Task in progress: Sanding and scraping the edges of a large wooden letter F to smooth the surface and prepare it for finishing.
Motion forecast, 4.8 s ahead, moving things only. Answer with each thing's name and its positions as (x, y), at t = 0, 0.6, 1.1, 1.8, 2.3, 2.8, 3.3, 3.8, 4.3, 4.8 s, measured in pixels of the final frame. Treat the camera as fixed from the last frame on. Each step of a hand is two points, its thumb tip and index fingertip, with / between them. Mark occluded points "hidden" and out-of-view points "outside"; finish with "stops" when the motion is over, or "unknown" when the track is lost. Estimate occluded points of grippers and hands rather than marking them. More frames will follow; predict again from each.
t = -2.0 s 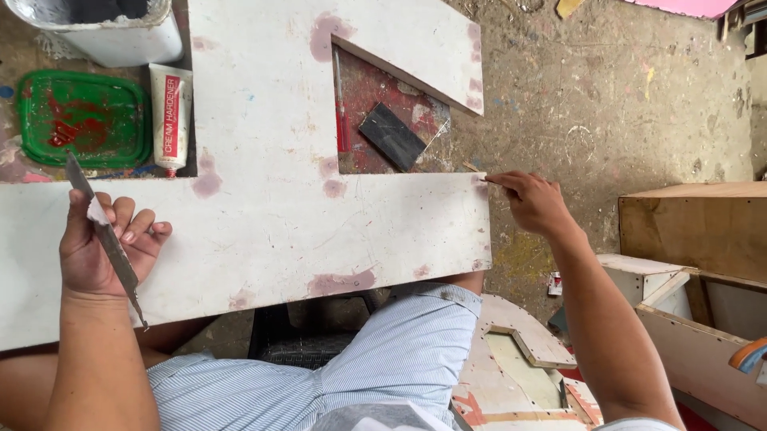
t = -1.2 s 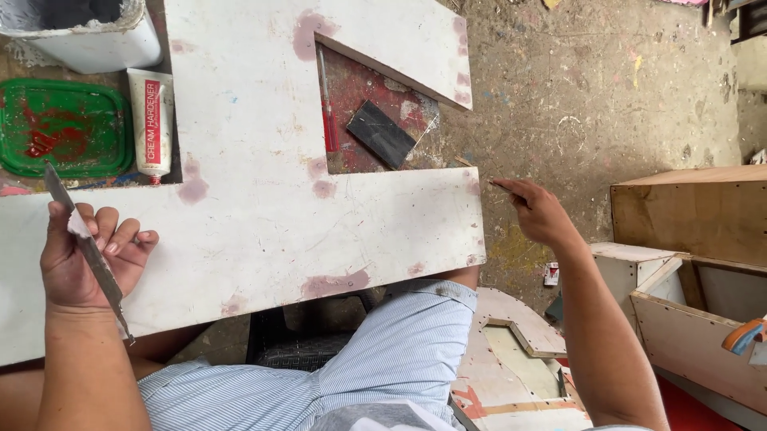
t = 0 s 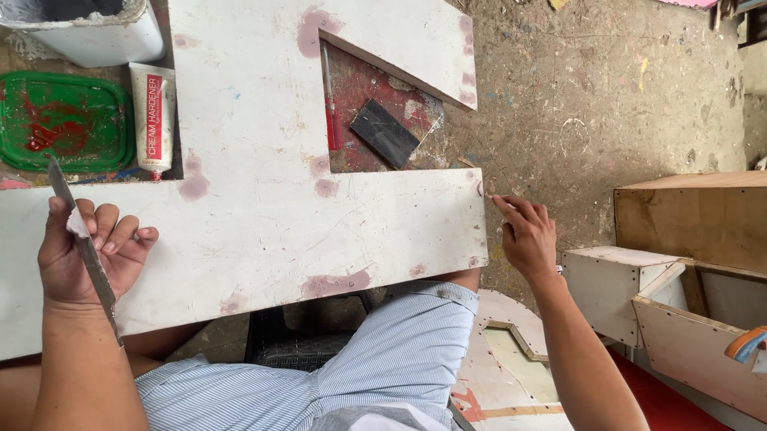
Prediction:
wide rectangular metal scraper blade: (503, 210) (495, 197) (499, 196) (505, 195) (501, 208) (501, 196) (513, 193) (541, 192) (531, 242) (507, 259)
right hand: (511, 222)/(496, 198) (490, 207)/(481, 183) (522, 205)/(495, 190) (514, 203)/(486, 182) (506, 210)/(479, 204) (503, 197)/(488, 186) (520, 199)/(492, 179) (513, 213)/(492, 204) (537, 249)/(529, 234) (515, 267)/(494, 244)

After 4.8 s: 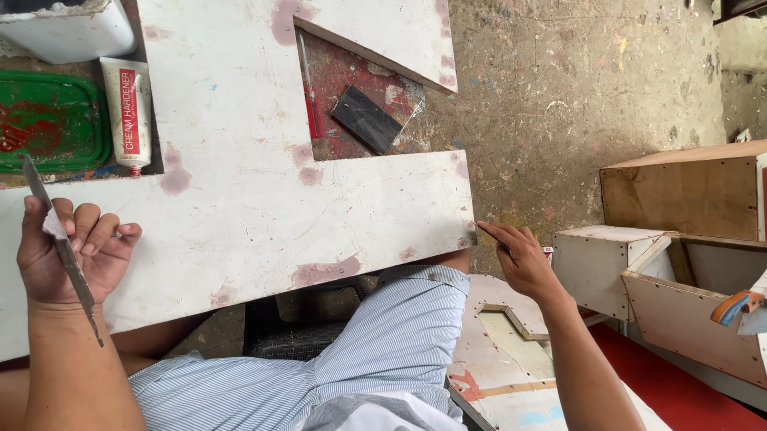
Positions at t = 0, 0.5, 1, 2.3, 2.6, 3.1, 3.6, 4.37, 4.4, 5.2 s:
long narrow metal scraper with hooked end: (62, 244) (62, 244) (57, 239) (61, 243) (63, 245) (237, 242) (313, 273) (178, 288) (171, 295) (221, 317)
wide rectangular metal scraper blade: (494, 237) (499, 225) (502, 236) (500, 218) (510, 231) (496, 240) (380, 261) (512, 287) (514, 293) (501, 322)
left hand: (36, 196)/(66, 235) (34, 196)/(65, 237) (37, 197)/(65, 236) (34, 197)/(67, 239) (34, 198)/(66, 239) (200, 224)/(229, 258) (279, 246)/(296, 289) (136, 235)/(177, 263) (120, 243)/(157, 273) (183, 270)/(204, 302)
right hand: (502, 245)/(480, 223) (487, 244)/(472, 220) (481, 259)/(468, 234) (507, 223)/(503, 201) (526, 232)/(513, 216) (521, 249)/(530, 219) (393, 269)/(361, 240) (510, 241)/(472, 249) (522, 244)/(485, 241) (493, 268)/(453, 292)

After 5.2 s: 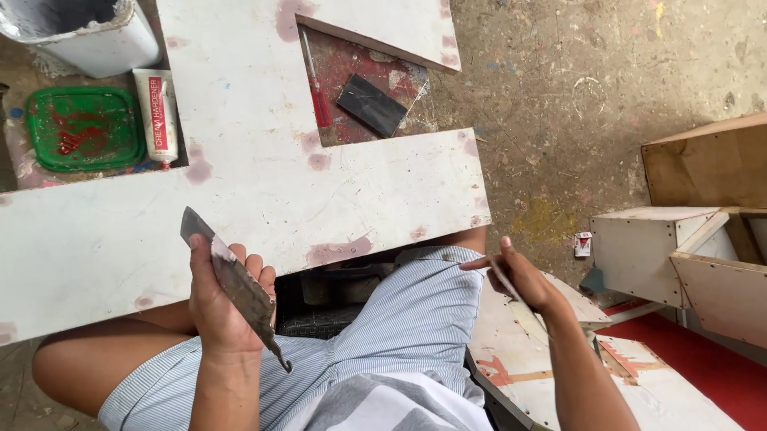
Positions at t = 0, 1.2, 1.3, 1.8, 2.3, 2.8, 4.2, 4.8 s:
long narrow metal scraper with hooked end: (232, 280) (201, 249) (202, 248) (201, 252) (202, 247) (269, 227) (192, 227) (157, 231)
wide rectangular metal scraper blade: (513, 292) (513, 215) (504, 218) (520, 224) (520, 245) (501, 236) (534, 239) (488, 223)
left hand: (196, 237)/(218, 267) (166, 221)/(193, 242) (169, 222)/(194, 242) (169, 223)/(194, 242) (157, 219)/(187, 222) (240, 228)/(275, 219) (161, 216)/(188, 235) (126, 213)/(151, 217)
right hand: (501, 238)/(464, 266) (526, 212)/(533, 211) (514, 217)/(522, 216) (528, 223)/(534, 221) (537, 240)/(534, 228) (522, 217)/(504, 210) (541, 232)/(531, 204) (497, 232)/(484, 213)

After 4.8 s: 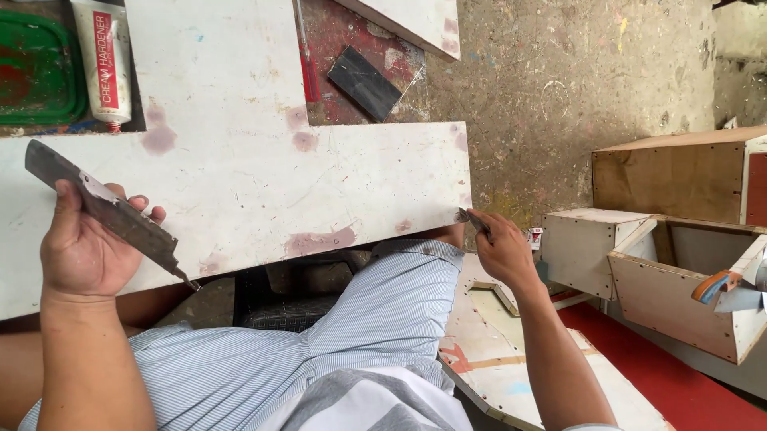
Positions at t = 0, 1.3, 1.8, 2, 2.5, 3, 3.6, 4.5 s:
long narrow metal scraper with hooked end: (105, 208) (94, 215) (92, 217) (91, 218) (90, 222) (90, 222) (86, 226) (89, 219)
wide rectangular metal scraper blade: (473, 221) (474, 219) (459, 230) (454, 236) (481, 223) (473, 217) (461, 221) (439, 228)
left hand: (62, 184)/(97, 191) (56, 182)/(86, 194) (55, 184)/(85, 196) (56, 183)/(87, 204) (55, 183)/(85, 195) (57, 185)/(84, 200) (54, 189)/(82, 199) (46, 185)/(78, 193)
right hand: (483, 232)/(470, 211) (488, 233)/(473, 212) (459, 235)/(453, 216) (461, 245)/(447, 222) (491, 234)/(475, 214) (485, 222)/(464, 208) (499, 244)/(480, 229) (431, 251)/(404, 228)

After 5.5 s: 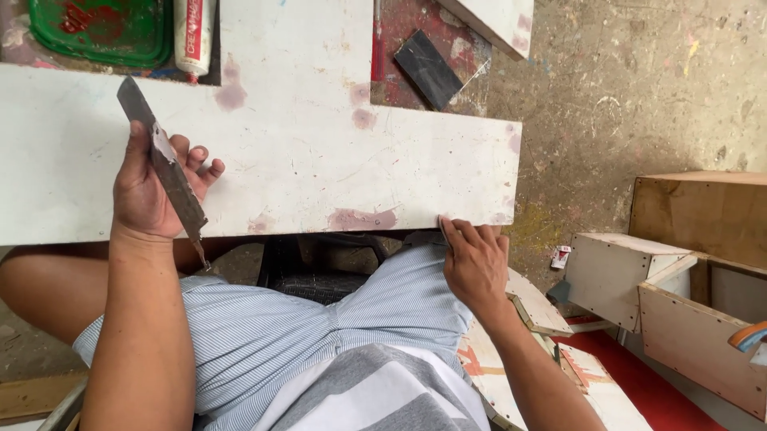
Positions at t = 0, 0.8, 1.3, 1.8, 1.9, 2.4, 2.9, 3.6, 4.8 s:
long narrow metal scraper with hooked end: (164, 165) (241, 171) (281, 243) (47, 233) (25, 263) outside (40, 265) outside outside
wide rectangular metal scraper blade: (461, 232) (475, 216) (406, 230) (423, 258) (429, 268) (414, 285) (310, 227) (156, 273) outside
left hand: (136, 122)/(158, 139) (201, 148)/(231, 175) (252, 213)/(271, 248) outside outside outside outside/(78, 274) outside/(49, 316) outside
right hand: (452, 244)/(443, 216) (484, 221)/(478, 185) (434, 209)/(419, 183) (387, 241)/(381, 223) (381, 259)/(385, 245) (375, 286)/(408, 279) (322, 208)/(308, 205) (128, 256)/(120, 211) outside

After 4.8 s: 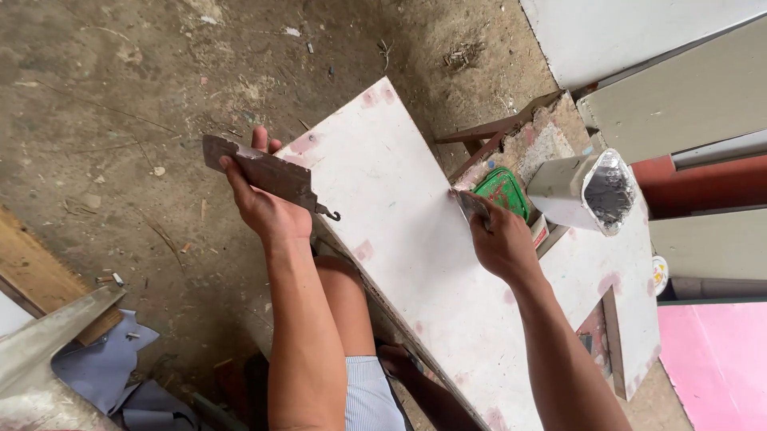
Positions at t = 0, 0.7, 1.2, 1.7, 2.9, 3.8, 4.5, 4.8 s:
wide rectangular metal scraper blade: (472, 208) (462, 207) (473, 203) (462, 205) hidden (399, 87) (412, 65) (441, 105)
left hand: (223, 159)/(238, 141) (235, 157)/(253, 143) (233, 157)/(250, 144) (237, 159)/(258, 145) (231, 156)/(269, 140) stops
right hand: (472, 218)/(464, 197) (459, 224)/(448, 200) (476, 215)/(464, 190) (466, 221)/(449, 197) (413, 97)/(384, 88) (415, 90)/(386, 82) (412, 70)/(391, 45) (435, 93)/(421, 80)

